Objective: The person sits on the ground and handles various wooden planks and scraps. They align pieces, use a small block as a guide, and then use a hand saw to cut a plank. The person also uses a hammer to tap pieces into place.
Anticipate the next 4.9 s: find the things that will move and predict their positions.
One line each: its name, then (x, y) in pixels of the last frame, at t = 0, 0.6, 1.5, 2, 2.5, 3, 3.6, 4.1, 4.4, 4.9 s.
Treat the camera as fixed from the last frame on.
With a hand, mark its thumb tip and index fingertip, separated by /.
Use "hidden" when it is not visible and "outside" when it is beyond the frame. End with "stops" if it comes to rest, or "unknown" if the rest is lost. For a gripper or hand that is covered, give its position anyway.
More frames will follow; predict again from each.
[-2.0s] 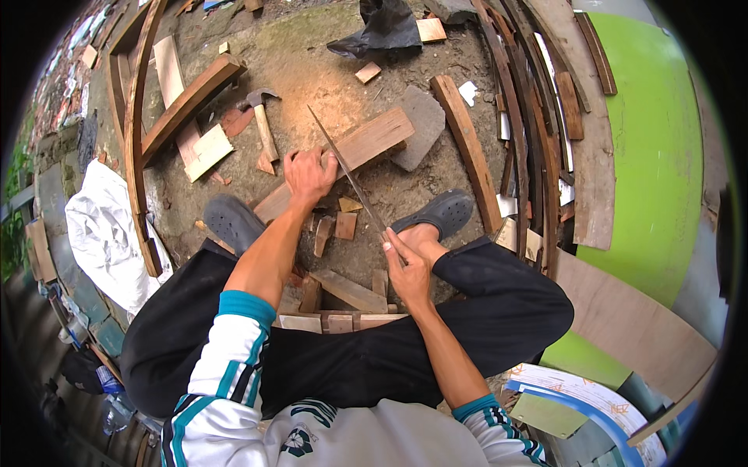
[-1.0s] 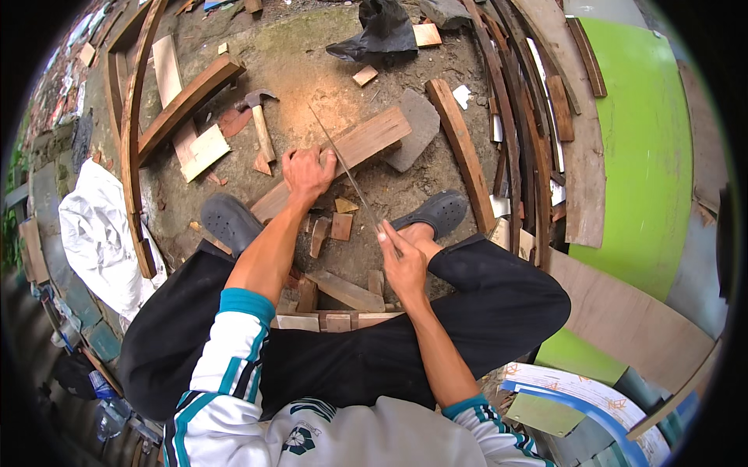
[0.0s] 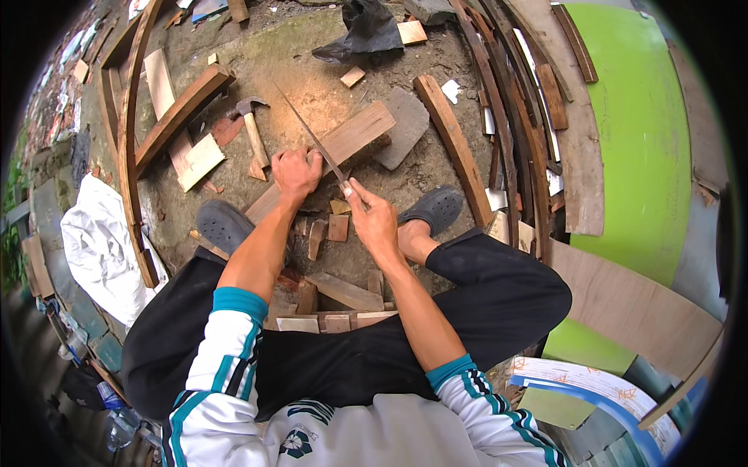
hand saw with wooden handle: (328, 159) (337, 173) (328, 157) (383, 152) (377, 144) (401, 142) (392, 156) (393, 161) (393, 170) (377, 182)
long light-brown wooden plank: (323, 156) (321, 160) (320, 154) (308, 170) (297, 172) (304, 171) (311, 188) (302, 171) (293, 160) (300, 164)
left hand: (318, 151)/(308, 152) (318, 151)/(306, 152) (317, 148)/(307, 148) (324, 176)/(288, 143) (302, 194)/(271, 164) (311, 192)/(277, 162) (319, 208)/(298, 178) (307, 187)/(290, 160) (299, 177)/(281, 151) (308, 181)/(290, 153)
right hand: (358, 201)/(360, 193) (366, 216)/(370, 209) (350, 191)/(357, 185) (413, 210)/(424, 189) (398, 196)/(412, 169) (420, 201)/(434, 173) (409, 212)/(424, 183) (411, 219)/(426, 191) (410, 224)/(426, 193) (398, 233)/(408, 204)

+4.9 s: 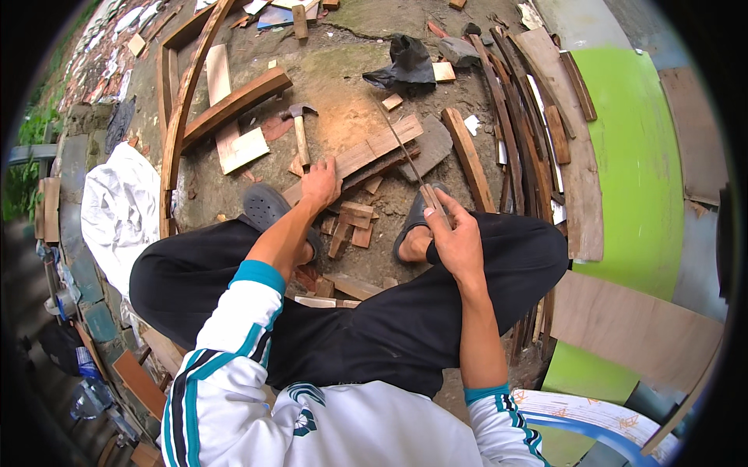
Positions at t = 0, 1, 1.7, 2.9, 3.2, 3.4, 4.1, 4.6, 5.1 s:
hand saw with wooden handle: (414, 169) (423, 171) (416, 181) (445, 147) (433, 146) (422, 140) (386, 198) (372, 194) (377, 197)
long light-brown wooden plank: (337, 168) (329, 185) (332, 187) stops
left hand: (342, 184)/(329, 157) (304, 212)/(305, 186) (333, 206)/(322, 176) (363, 189)/(362, 164) (360, 186)/(359, 171) (359, 184)/(357, 169) (370, 188)/(361, 171) (367, 172)/(362, 164) (366, 172)/(355, 169)
right hand: (428, 210)/(436, 194) (427, 204)/(438, 188) (425, 212)/(434, 197) (453, 193)/(460, 181) (446, 198)/(454, 187) (436, 194)/(445, 181) (403, 252)/(409, 223) (382, 268)/(392, 225) (388, 266)/(397, 233)

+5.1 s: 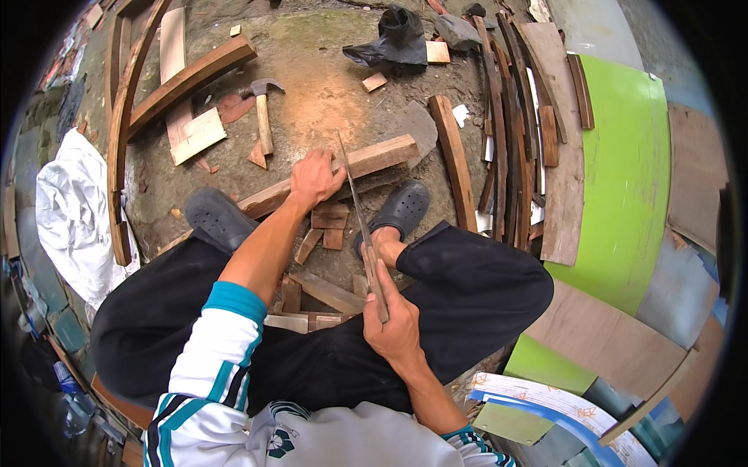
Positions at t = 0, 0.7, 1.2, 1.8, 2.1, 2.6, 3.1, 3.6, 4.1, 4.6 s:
hand saw with wooden handle: (360, 216) (356, 190) (358, 184) (353, 178) (351, 179) (361, 217) (362, 219) (356, 190) (358, 208) (353, 195)
left hand: (341, 166)/(328, 160) (338, 163)/(325, 159) (338, 161)/(324, 158) (338, 182)/(328, 155) (330, 184)/(323, 159) stops
right hand: (371, 298)/(381, 261) (359, 258)/(371, 224) (360, 243)/(371, 211) (353, 220)/(363, 192) (347, 228)/(359, 193) (362, 260)/(371, 223) (366, 268)/(377, 232) (365, 233)/(375, 203) (368, 257)/(379, 225) (353, 231)/(364, 198)

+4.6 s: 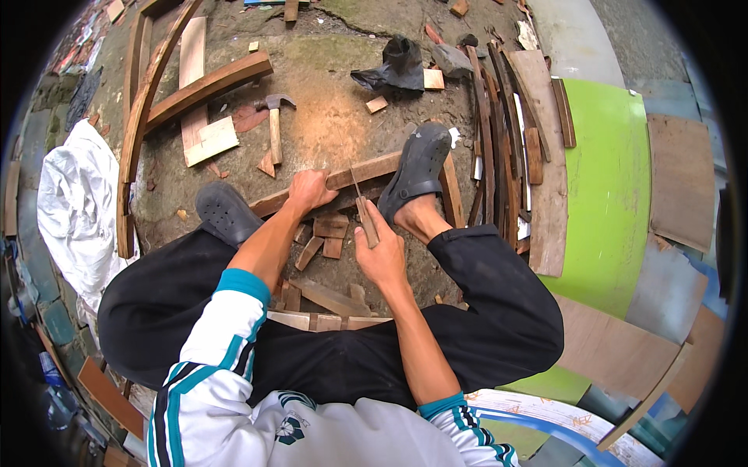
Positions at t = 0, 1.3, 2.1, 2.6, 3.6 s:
hand saw with wooden handle: (360, 198) (356, 171) (354, 162) (360, 192) (369, 243)
right hand: (359, 230)/(368, 202) (356, 200)/(366, 178) (354, 202)/(364, 182) (361, 233)/(372, 206) (368, 271)/(378, 242)

